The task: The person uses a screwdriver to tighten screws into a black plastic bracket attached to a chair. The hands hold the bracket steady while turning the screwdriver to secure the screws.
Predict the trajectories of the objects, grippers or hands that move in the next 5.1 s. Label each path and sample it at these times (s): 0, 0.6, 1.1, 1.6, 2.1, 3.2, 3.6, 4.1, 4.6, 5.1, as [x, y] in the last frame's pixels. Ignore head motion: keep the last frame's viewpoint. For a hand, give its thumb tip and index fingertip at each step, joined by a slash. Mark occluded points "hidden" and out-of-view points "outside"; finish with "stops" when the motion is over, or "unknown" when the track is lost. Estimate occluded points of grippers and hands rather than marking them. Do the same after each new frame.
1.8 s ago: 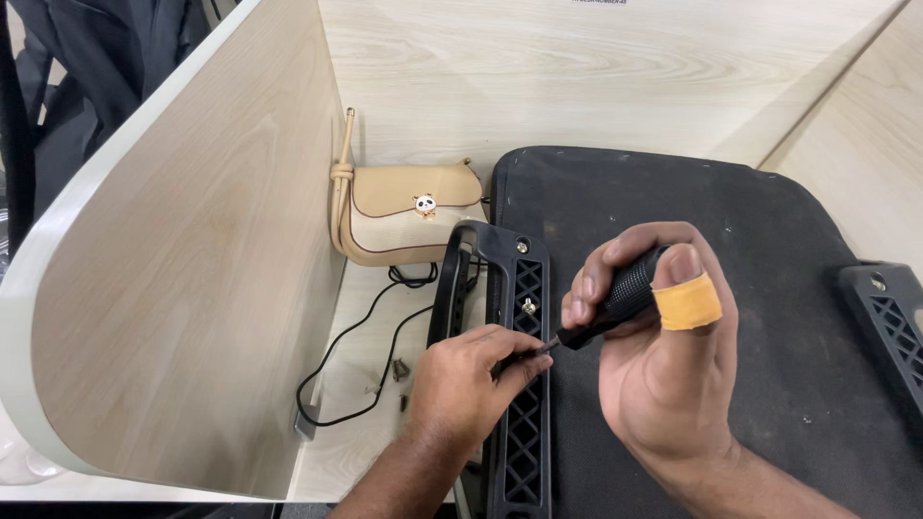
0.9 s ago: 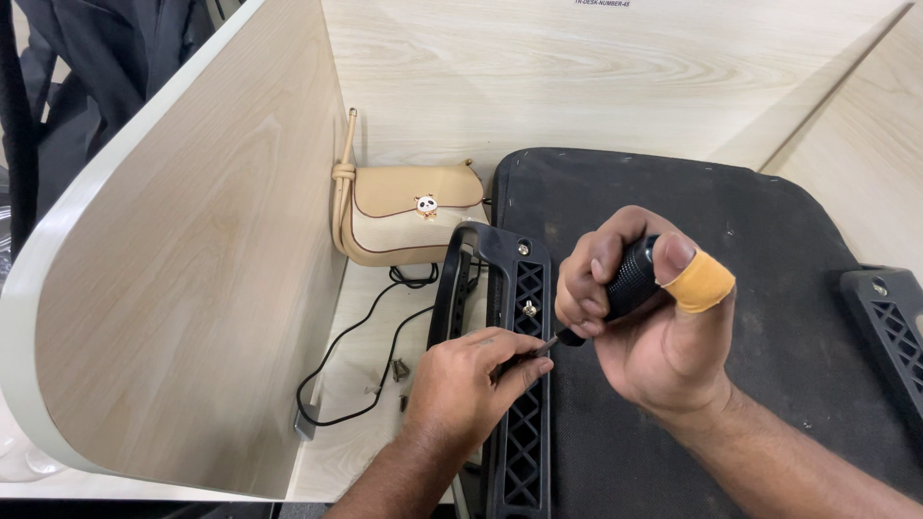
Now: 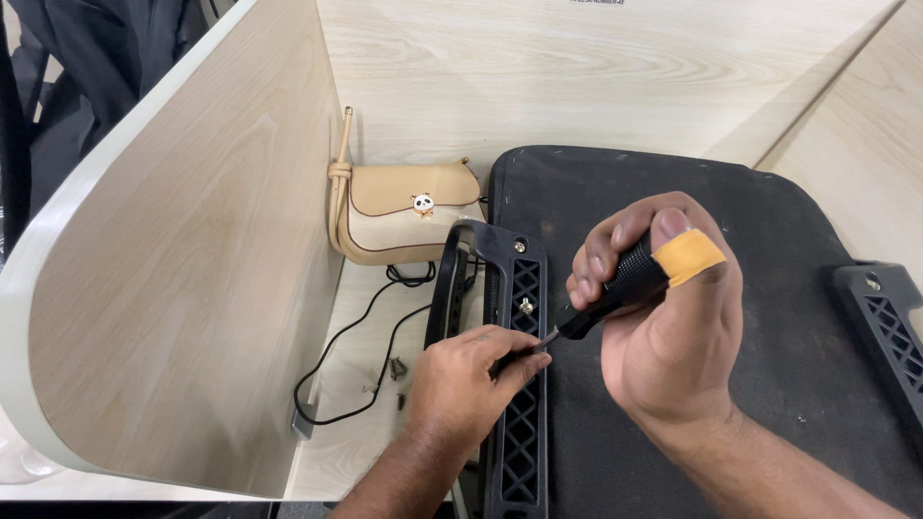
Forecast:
black-handled screwdriver: [609, 296] [613, 298] [592, 291] [615, 298] [601, 297] [605, 295] [616, 309] [614, 313] [613, 317] [609, 309]
left hand: [545, 361]/[531, 344] [548, 362]/[533, 344] [546, 356]/[527, 342] [549, 361]/[532, 343] [544, 360]/[533, 344] [543, 360]/[532, 343] [543, 360]/[534, 346] [517, 382]/[487, 307] [510, 355]/[472, 338] [511, 353]/[472, 342]
right hand: [684, 217]/[627, 256] [651, 225]/[612, 280] [651, 215]/[604, 235] [666, 226]/[626, 275] [657, 225]/[608, 247] [650, 232]/[608, 254] [682, 226]/[640, 271] [666, 227]/[641, 287] [656, 249]/[641, 250] [706, 249]/[632, 267]

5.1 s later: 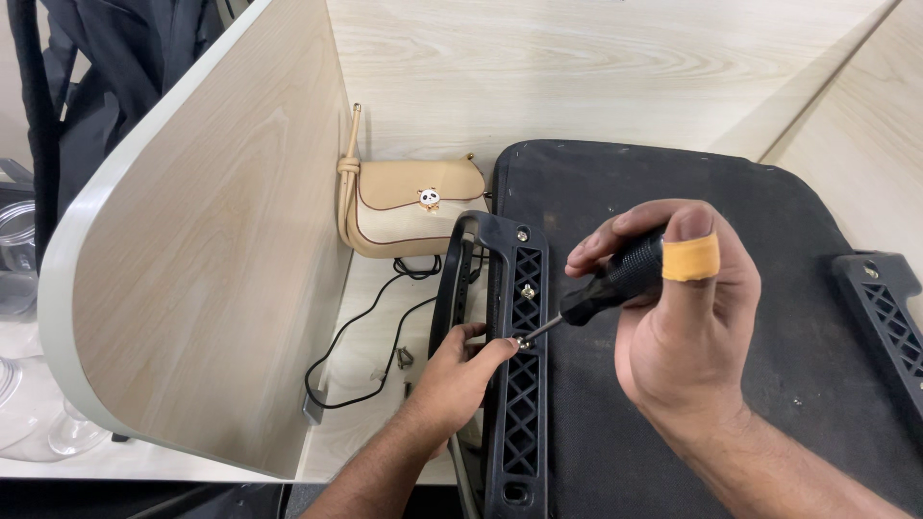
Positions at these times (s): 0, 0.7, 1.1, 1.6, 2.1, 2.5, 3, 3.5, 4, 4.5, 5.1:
black-handled screwdriver: [606, 288] [605, 281] [599, 283] [613, 289] [622, 305] [619, 295] [621, 285] [627, 293] [629, 298] [623, 304] [624, 293]
left hand: [514, 341]/[476, 334] [513, 340]/[479, 334] [512, 340]/[478, 337] [513, 339]/[481, 335] [514, 338]/[486, 339] [513, 338]/[477, 337] [516, 335]/[471, 322] [518, 336]/[473, 325] [518, 338]/[478, 332] [518, 340]/[476, 334] [506, 324]/[480, 328]
right hand: [697, 227]/[629, 249] [688, 216]/[651, 237] [680, 225]/[621, 235] [693, 223]/[627, 256] [672, 282]/[644, 260] [700, 263]/[634, 244] [690, 247]/[682, 222] [666, 282]/[716, 238] [644, 307]/[725, 250] [647, 309]/[716, 258] [645, 295]/[729, 238]

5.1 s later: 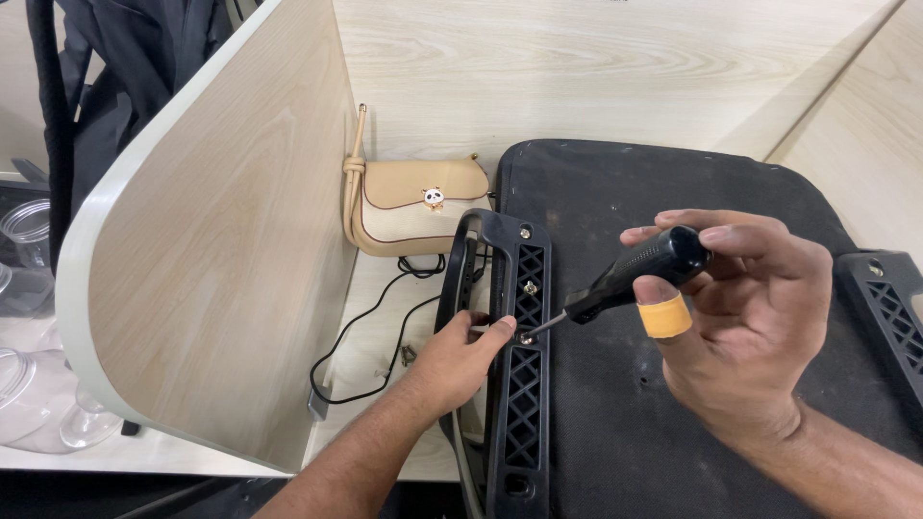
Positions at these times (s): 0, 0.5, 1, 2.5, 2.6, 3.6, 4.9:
left hand: [508, 318]/[482, 324] [509, 320]/[483, 324] [507, 322]/[482, 326] [511, 341]/[502, 316] [508, 340]/[498, 318] [509, 334]/[495, 317] [510, 332]/[494, 316]
right hand: [641, 283]/[722, 227] [617, 294]/[703, 232] [636, 282]/[704, 220] [616, 277]/[692, 195] [623, 278]/[714, 197] [603, 290]/[685, 218] [605, 285]/[684, 212]

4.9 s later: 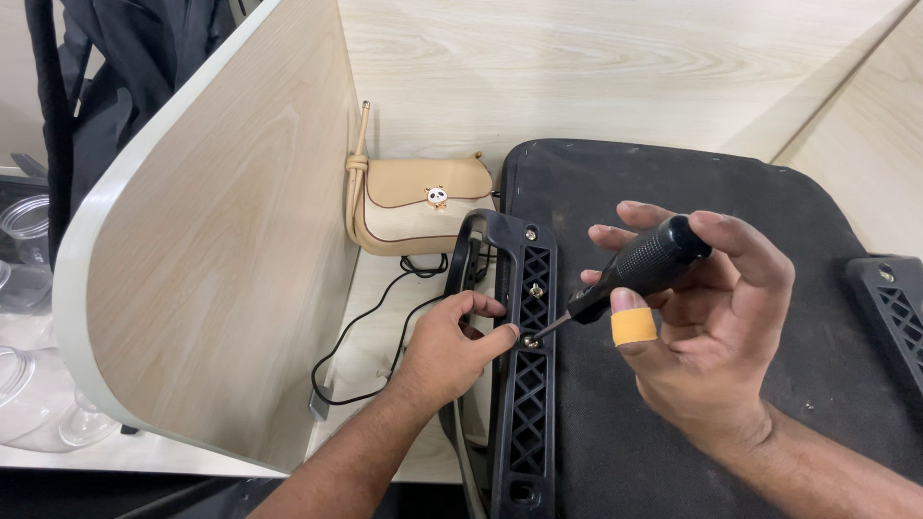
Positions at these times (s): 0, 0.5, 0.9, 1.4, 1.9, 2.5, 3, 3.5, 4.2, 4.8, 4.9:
right hand: [613, 288]/[697, 214] [624, 290]/[709, 230] [623, 293]/[721, 224] [636, 297]/[721, 234] [636, 289]/[720, 228] [638, 288]/[730, 228] [654, 289]/[735, 226] [638, 294]/[725, 232] [638, 295]/[722, 227] [630, 293]/[731, 223] [635, 287]/[729, 219]

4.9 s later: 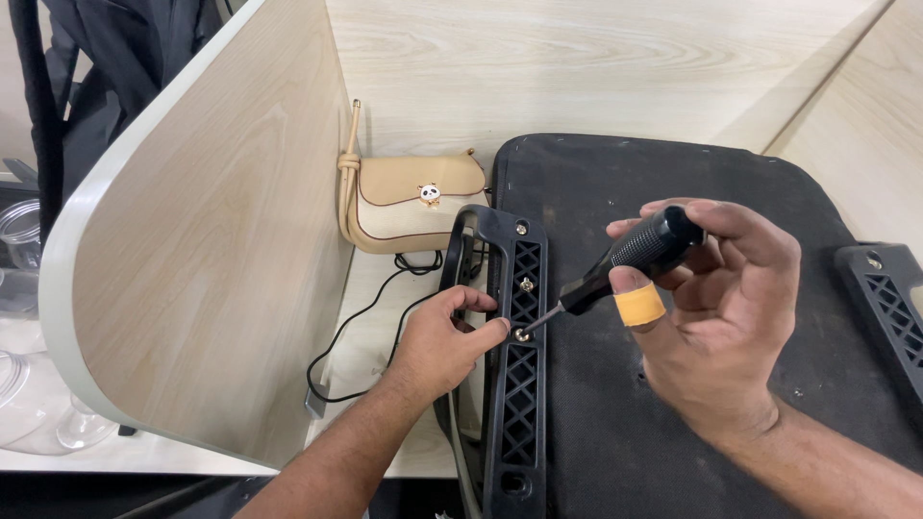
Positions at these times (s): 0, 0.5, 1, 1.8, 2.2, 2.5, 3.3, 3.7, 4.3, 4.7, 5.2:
black-handled screwdriver: [616, 265] [609, 266] [618, 277] [606, 305] [595, 318] [582, 319] [576, 328] [569, 342] [570, 352] [574, 338] [583, 326]
left hand: [504, 328]/[490, 313] [507, 327]/[490, 313] [508, 324]/[490, 303] [527, 344]/[523, 333] [532, 348]/[522, 338] [531, 347]/[521, 337] [535, 348]/[526, 329] [531, 348]/[518, 332] [532, 348]/[523, 326] [534, 350]/[518, 330] [539, 354]/[514, 335]
right hand: [617, 279]/[705, 208] [617, 273]/[685, 207] [628, 280]/[700, 223] [590, 330]/[666, 266] [597, 347]/[640, 286] [568, 355]/[598, 288] [593, 358]/[595, 283] [578, 399]/[573, 313] [580, 395]/[566, 331] [573, 377]/[567, 310] [605, 360]/[601, 282]

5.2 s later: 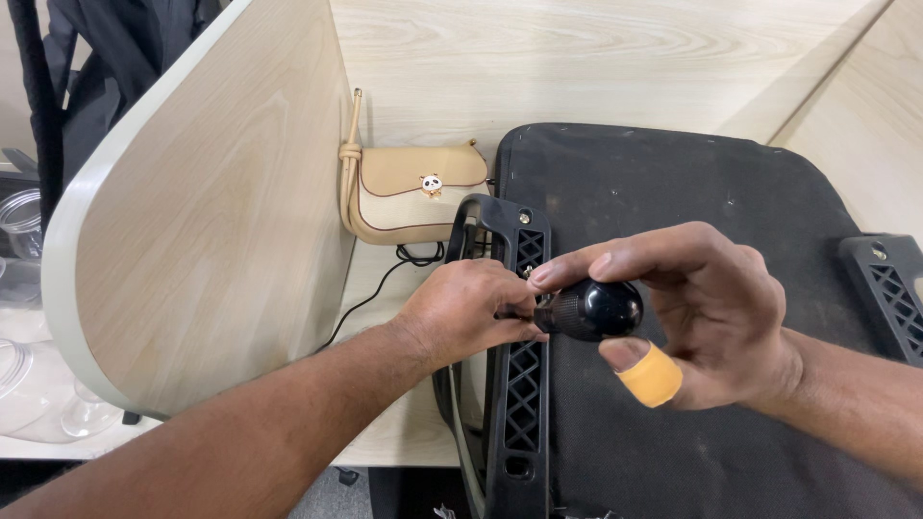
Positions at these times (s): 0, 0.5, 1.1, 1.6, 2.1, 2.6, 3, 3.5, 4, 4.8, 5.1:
left hand: [540, 343]/[516, 323] [542, 343]/[519, 324] [539, 340]/[526, 325] [541, 344]/[524, 324] [538, 339]/[526, 325] [541, 339]/[534, 322] [536, 337]/[525, 321] [539, 336]/[534, 319] [543, 338]/[535, 317] [539, 338]/[529, 321] [540, 335]/[529, 324]
right hand: [607, 344]/[605, 266] [579, 355]/[597, 271] [575, 367]/[578, 272] [582, 340]/[600, 266] [562, 366]/[582, 272] [585, 336]/[595, 255] [559, 347]/[579, 260] [575, 328]/[590, 247] [561, 323]/[581, 220] [557, 341]/[577, 256] [571, 329]/[575, 246]

